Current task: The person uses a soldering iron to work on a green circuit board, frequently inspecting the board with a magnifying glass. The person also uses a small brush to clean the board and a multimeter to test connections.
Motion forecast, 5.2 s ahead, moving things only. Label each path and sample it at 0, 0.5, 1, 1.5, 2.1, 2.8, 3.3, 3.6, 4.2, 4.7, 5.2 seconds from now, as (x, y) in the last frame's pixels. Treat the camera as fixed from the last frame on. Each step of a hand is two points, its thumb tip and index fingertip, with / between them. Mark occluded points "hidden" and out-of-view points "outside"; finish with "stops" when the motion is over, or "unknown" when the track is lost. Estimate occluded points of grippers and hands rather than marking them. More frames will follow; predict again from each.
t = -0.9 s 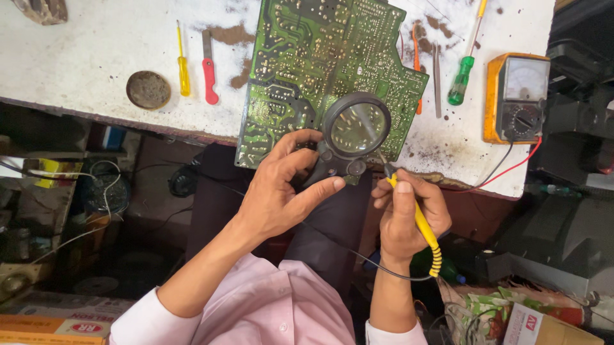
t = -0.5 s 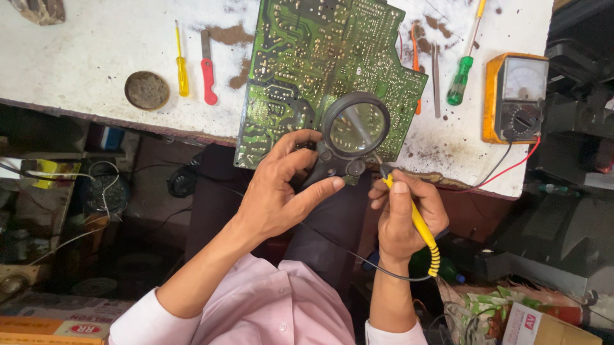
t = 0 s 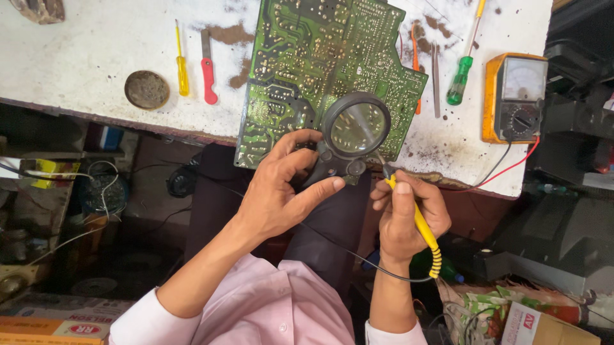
yellow soldering iron: (411, 205) (408, 200) (408, 202) (411, 202) (411, 203) (412, 196) (410, 195) stops
right hand: (403, 184)/(401, 176) (402, 181)/(398, 173) (402, 182)/(398, 173) (404, 183)/(402, 174) (406, 184)/(401, 176) (417, 178)/(406, 173) stops

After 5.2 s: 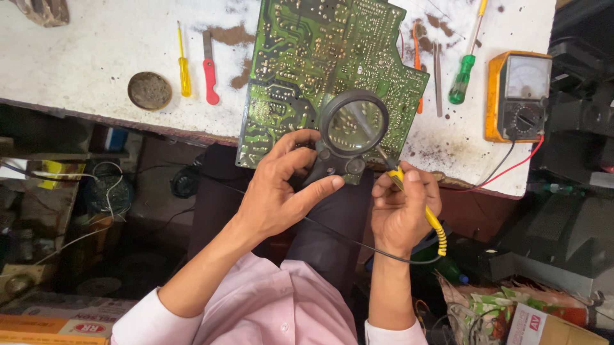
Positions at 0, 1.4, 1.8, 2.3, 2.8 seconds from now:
yellow soldering iron: (412, 192) (240, 213) outside outside outside
black magnifying glass: (344, 140) (177, 224) outside outside outside
left hand: (336, 183)/(315, 174) (179, 251)/(196, 238) outside (1, 218)/(9, 208) (140, 10)/(108, 42)
right hand: (416, 175)/(406, 169) (205, 195)/(200, 181) outside (93, 196)/(87, 148) (416, 93)/(421, 97)

